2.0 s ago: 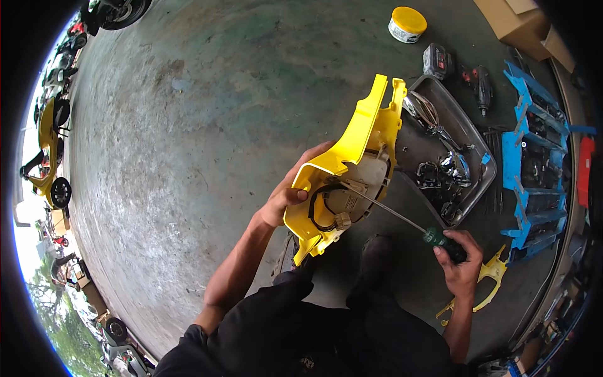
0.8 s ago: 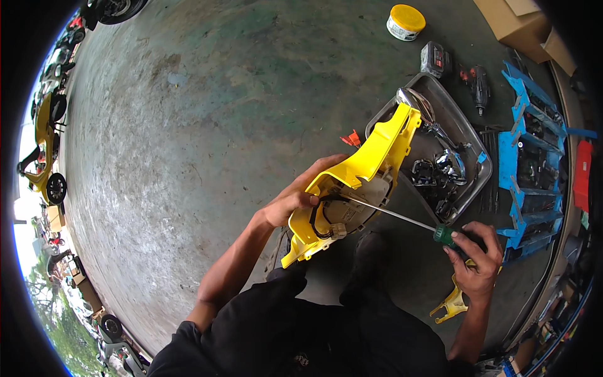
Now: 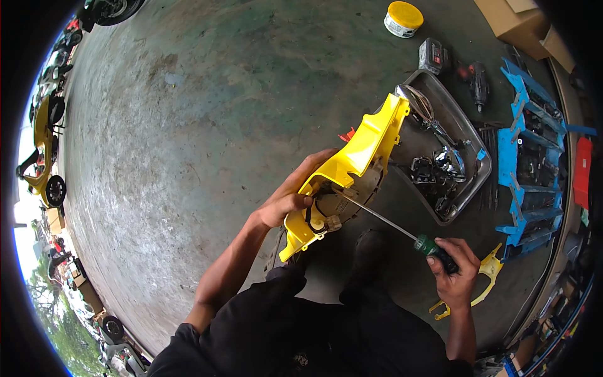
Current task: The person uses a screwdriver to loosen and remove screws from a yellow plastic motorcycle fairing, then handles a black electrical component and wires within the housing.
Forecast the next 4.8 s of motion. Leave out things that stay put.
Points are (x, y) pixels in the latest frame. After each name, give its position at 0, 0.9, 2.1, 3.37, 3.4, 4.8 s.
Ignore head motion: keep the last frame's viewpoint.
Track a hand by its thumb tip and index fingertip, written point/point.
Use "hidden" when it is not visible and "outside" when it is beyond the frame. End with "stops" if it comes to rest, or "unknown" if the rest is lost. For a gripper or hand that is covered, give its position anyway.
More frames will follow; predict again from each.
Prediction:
yellow plastic fairing with instrument housing: (345, 181) (344, 173) (339, 169) (333, 179) (334, 180) (325, 178)
long green-handled screwdriver: (401, 230) (388, 231) (374, 236) (368, 240) (367, 241) (357, 243)
left hand: (308, 206)/(333, 150) (307, 202)/(329, 146) (300, 202)/(325, 143) (299, 206)/(323, 154) (299, 207)/(323, 155) (287, 201)/(313, 150)
right hand: (427, 257)/(438, 240) (420, 258)/(427, 237) (409, 258)/(395, 259) (398, 257)/(395, 246) (399, 256)/(394, 247) (388, 260)/(376, 256)

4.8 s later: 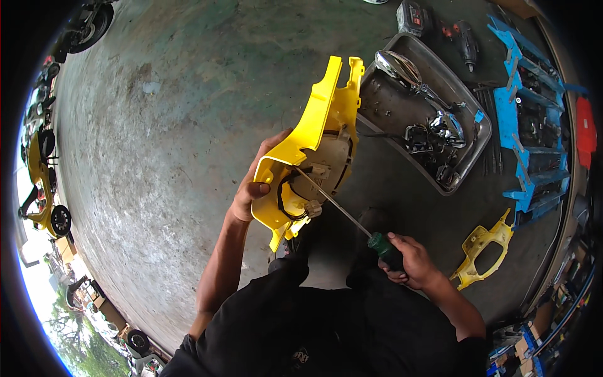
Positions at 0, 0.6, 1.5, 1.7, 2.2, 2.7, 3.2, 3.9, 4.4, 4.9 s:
yellow plastic fairing with instrument housing: (309, 160) (297, 148) (290, 145) (292, 149) (301, 148) (296, 154) (290, 154) (294, 154) (309, 158) (313, 161)
long green-handled screwdriver: (356, 223) (395, 185) (379, 189) stops
left hand: (270, 190)/(293, 132) (234, 163)/(259, 132) (223, 159)/(252, 140) (229, 161)/(258, 141) (230, 164)/(264, 141) (229, 171)/(258, 143) (225, 174)/(253, 147) (229, 171)/(258, 145) (249, 172)/(281, 142) (259, 179)/(289, 139)
right hand: (390, 239)/(378, 235) (410, 227)/(419, 201) (388, 115)/(391, 108) (391, 115)/(392, 110) (392, 116)/(393, 112) (372, 111)/(374, 103) (379, 111)/(375, 103) (370, 112)/(369, 104) (357, 131)/(357, 119) (355, 131)/(352, 119)

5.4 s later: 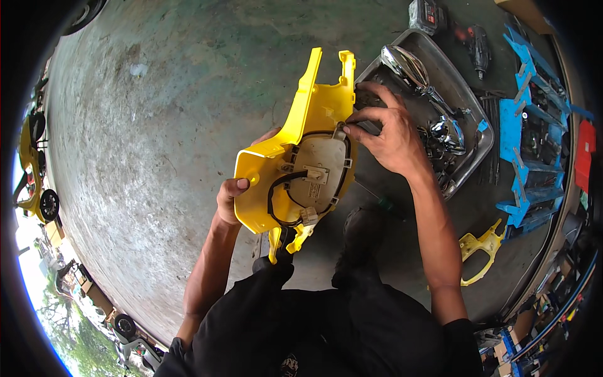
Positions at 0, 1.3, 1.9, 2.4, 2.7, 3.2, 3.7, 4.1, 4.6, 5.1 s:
yellow plastic fairing with instrument housing: (303, 162) (279, 154) (279, 153) (277, 152) (279, 154) (280, 157) (279, 157) (280, 159) stops
long green-handled screwdriver: (374, 194) (394, 196) (391, 193) (388, 190) (391, 191) (391, 197) (385, 199) (386, 198) (383, 200) (383, 202)
small metal screw: (342, 126) (323, 123) (323, 122) (323, 116) (324, 120) (328, 132) (325, 132) (325, 137) stops
left hand: (244, 184)/(275, 137) (214, 170)/(257, 121) (210, 172)/(254, 122) (214, 170)/(255, 120) (219, 176)/(259, 122) (226, 186)/(266, 125) (230, 185)/(264, 126) (232, 189)/(267, 130) stops
right hand: (354, 127)/(354, 115) (414, 230)/(426, 213) (411, 229)/(422, 212) (409, 228)/(419, 211) (415, 225)/(427, 208) (421, 231)/(426, 212) (421, 229)/(425, 213) (417, 230)/(425, 210) (403, 233)/(416, 217) (403, 234)/(414, 215)

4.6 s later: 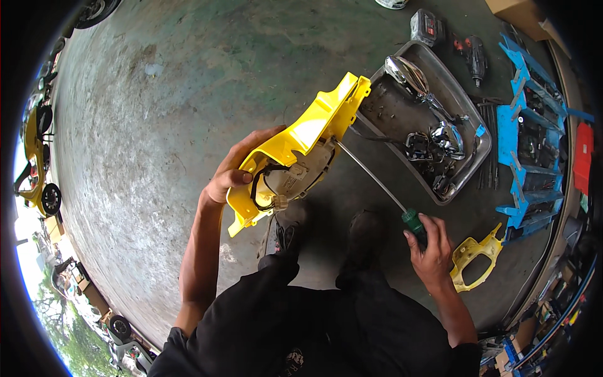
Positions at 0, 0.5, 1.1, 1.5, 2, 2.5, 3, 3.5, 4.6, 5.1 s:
long green-handled screwdriver: (390, 194) (389, 196) (390, 201) (386, 209) (387, 202) (389, 196) (380, 203) (381, 204) (347, 194) (348, 195)
small metal screw: (335, 140) (336, 139) (339, 147) (337, 154) (341, 146) (338, 142) (332, 149) (333, 152) hidden hidden
left hand: (249, 180)/(283, 129) (248, 179)/(284, 127) (258, 185)/(291, 134) (252, 191)/(288, 140) (253, 191)/(290, 135) (251, 184)/(284, 129) (250, 188)/(283, 136) (246, 195)/(281, 139) unknown
right hand: (409, 230)/(421, 215) (408, 231)/(419, 213) (409, 235)/(422, 214) (419, 230)/(404, 226) (413, 237)/(407, 222) (406, 233)/(414, 211) (409, 232)/(407, 210) (413, 231)/(403, 220) (381, 227)/(381, 205) (380, 230)/(378, 208)

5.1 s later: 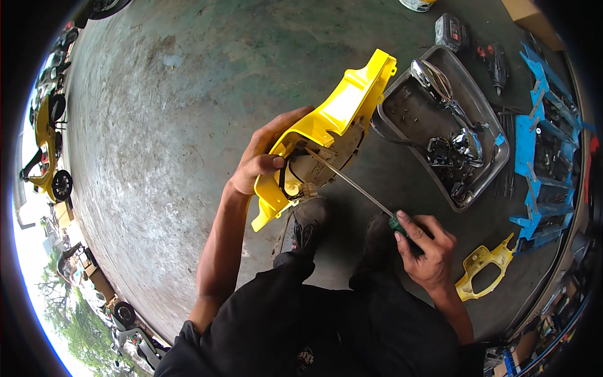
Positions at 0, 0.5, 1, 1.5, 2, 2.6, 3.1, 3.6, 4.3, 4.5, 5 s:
yellow plastic fairing with instrument housing: (321, 144) (320, 133) (328, 129) (279, 124) (296, 139) (296, 134) (297, 131) (297, 128) (297, 129) (292, 131) (279, 121)
long green-handled screwdriver: (371, 198) (361, 203) (365, 209) (385, 181) (384, 193) (384, 193) (384, 193) (384, 193) (384, 193) (384, 193) (405, 189)
small metal screw: hidden hidden hidden hidden hidden (394, 126) (350, 165) (348, 160) (351, 159) (342, 155) (321, 150)
left hand: (279, 165)/(310, 110) (278, 167)/(302, 102) (277, 164)/(306, 102) (203, 126)/(236, 106) (224, 136)/(256, 117) (219, 133)/(259, 112) unknown
right hand: (399, 234)/(399, 212) (390, 230)/(384, 212) (399, 223)/(379, 223) (412, 185)/(413, 175) (401, 120)/(403, 111) (398, 130)/(396, 121) (360, 174)/(362, 164) (357, 171)/(358, 161) (365, 170)/(372, 151) (398, 189)/(403, 174) (419, 219)/(424, 208)

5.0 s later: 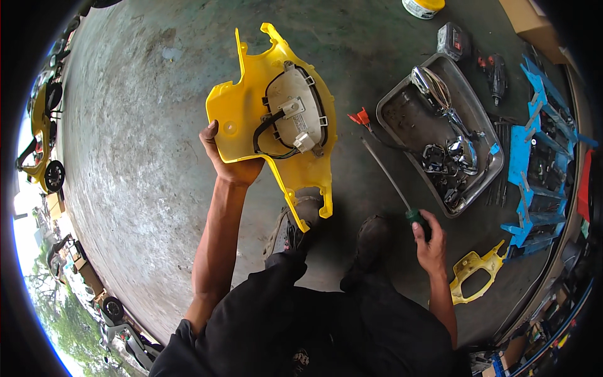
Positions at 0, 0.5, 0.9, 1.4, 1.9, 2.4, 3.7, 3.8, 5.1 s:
yellow plastic fairing with instrument housing: (278, 121) (278, 120) (279, 119) (293, 120) (294, 132) (293, 132) (296, 132) (294, 137) hidden
long green-handled screwdriver: (399, 193) (382, 203) (382, 204) (375, 209) (366, 215) (364, 223) (358, 222) (356, 228) (356, 220)
small metal screw: (318, 152) (321, 155) (319, 161) (316, 171) hidden hidden hidden hidden hidden
left hand: (207, 125)/(242, 102) (209, 124)/(243, 102) (210, 127)/(246, 104) (240, 138)/(275, 99) (248, 145)/(272, 110) (241, 145)/(266, 121) stops
right hand: (412, 224)/(417, 213) (408, 232)/(414, 217) (408, 232)/(414, 216) (402, 237)/(405, 223) (396, 241)/(402, 221) (393, 243)/(397, 224) (383, 244)/(385, 230) (382, 243)/(378, 236) (377, 247)/(381, 227)

